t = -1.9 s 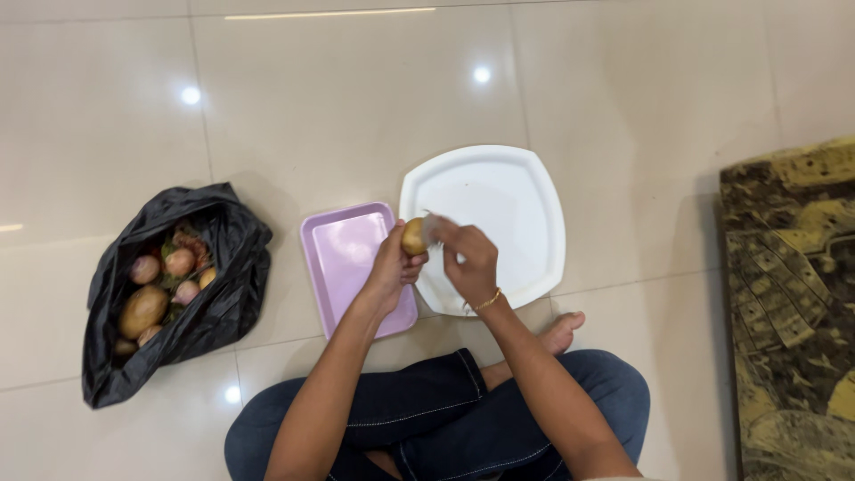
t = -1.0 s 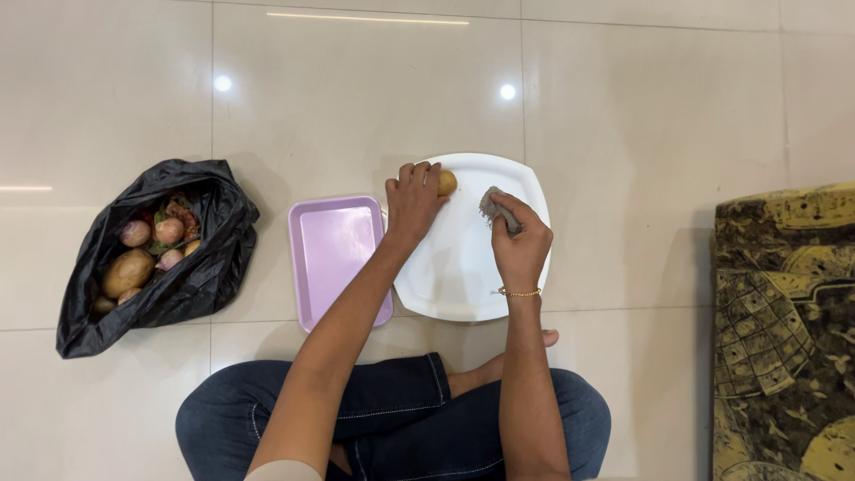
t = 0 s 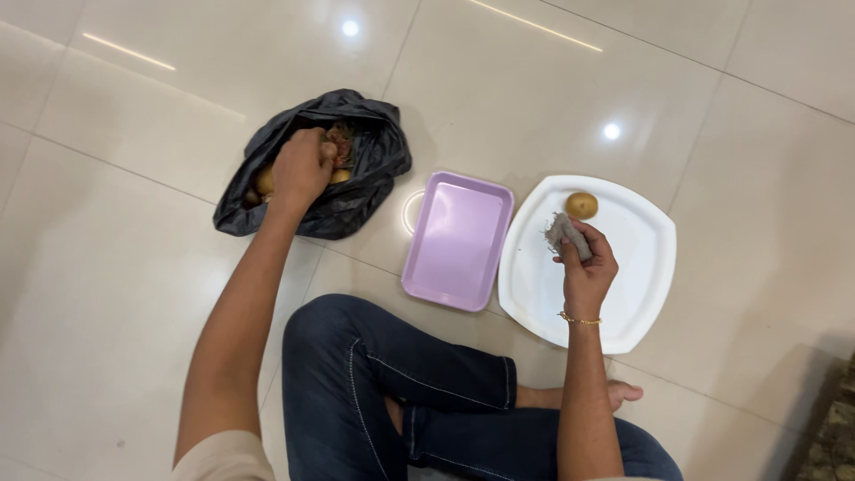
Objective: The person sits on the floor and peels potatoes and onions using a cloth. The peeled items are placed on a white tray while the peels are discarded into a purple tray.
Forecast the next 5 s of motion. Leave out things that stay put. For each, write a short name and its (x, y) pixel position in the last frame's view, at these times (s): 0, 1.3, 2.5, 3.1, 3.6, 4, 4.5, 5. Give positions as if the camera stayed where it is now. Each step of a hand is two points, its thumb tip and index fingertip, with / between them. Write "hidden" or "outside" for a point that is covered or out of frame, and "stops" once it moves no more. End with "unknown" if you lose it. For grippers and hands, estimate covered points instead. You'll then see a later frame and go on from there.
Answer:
small pinkish-tan onion: (327, 151) (519, 239) (523, 234) (514, 234) (516, 233) (511, 234) (518, 238) (513, 230)
small grey cloth: (566, 237) (536, 246) (538, 241) (533, 237) (535, 243) (528, 237) (535, 238) (523, 238)
left hand: (329, 158)/(322, 131) (521, 257)/(527, 226) (521, 244)/(525, 221) (520, 244)/(523, 226) (518, 252)/(523, 221) (508, 247)/(517, 218) (511, 251)/(517, 225) (518, 241)/(520, 225)
right hand: (567, 239)/(574, 223) (542, 258)/(537, 230) (542, 251)/(544, 222) (537, 252)/(533, 225) stops

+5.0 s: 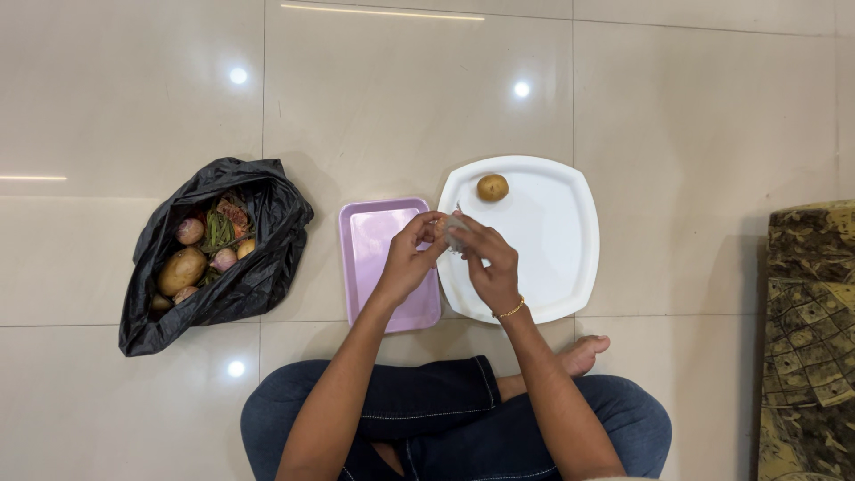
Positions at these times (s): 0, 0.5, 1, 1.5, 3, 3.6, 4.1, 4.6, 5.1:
left hand: (451, 237)/(449, 218) (441, 223)/(453, 220) (435, 219)/(451, 231) (430, 218)/(456, 238) (456, 249)/(450, 218) (452, 249)/(445, 219) (447, 248)/(446, 222) (452, 247)/(447, 216) (453, 238)/(448, 222)

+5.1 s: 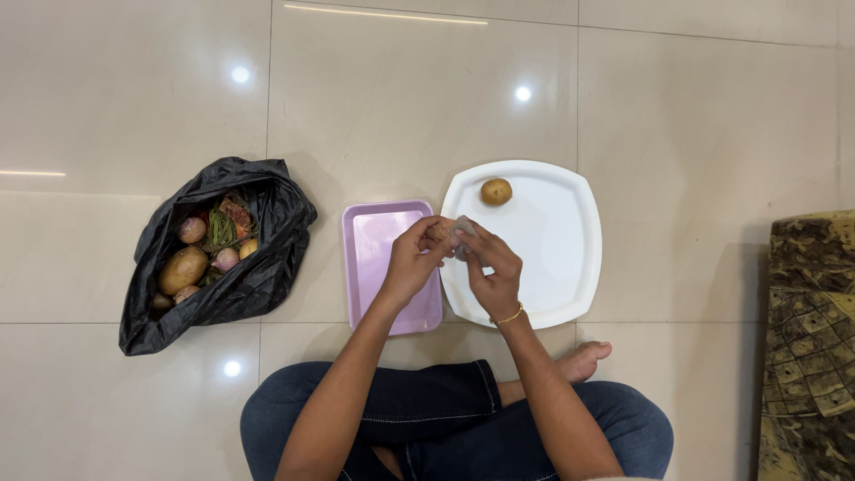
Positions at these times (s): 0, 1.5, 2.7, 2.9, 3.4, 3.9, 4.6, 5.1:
left hand: (456, 241)/(451, 224) (458, 251)/(451, 216) (450, 249)/(451, 217) (455, 250)/(452, 216) (446, 226)/(458, 229) (441, 224)/(457, 232) (449, 227)/(463, 229) (449, 227)/(458, 235)

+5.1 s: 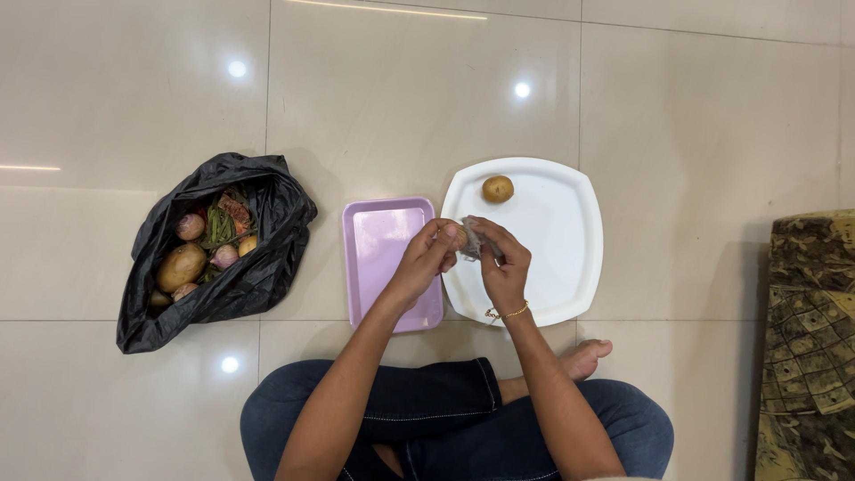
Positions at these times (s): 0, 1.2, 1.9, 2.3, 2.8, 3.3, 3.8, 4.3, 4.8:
left hand: (450, 224)/(459, 233) (464, 243)/(449, 213) (466, 244)/(459, 213) (458, 243)/(454, 213) (453, 251)/(451, 219) (453, 252)/(453, 223) (458, 248)/(449, 224) (461, 246)/(452, 221) (465, 251)/(453, 224)

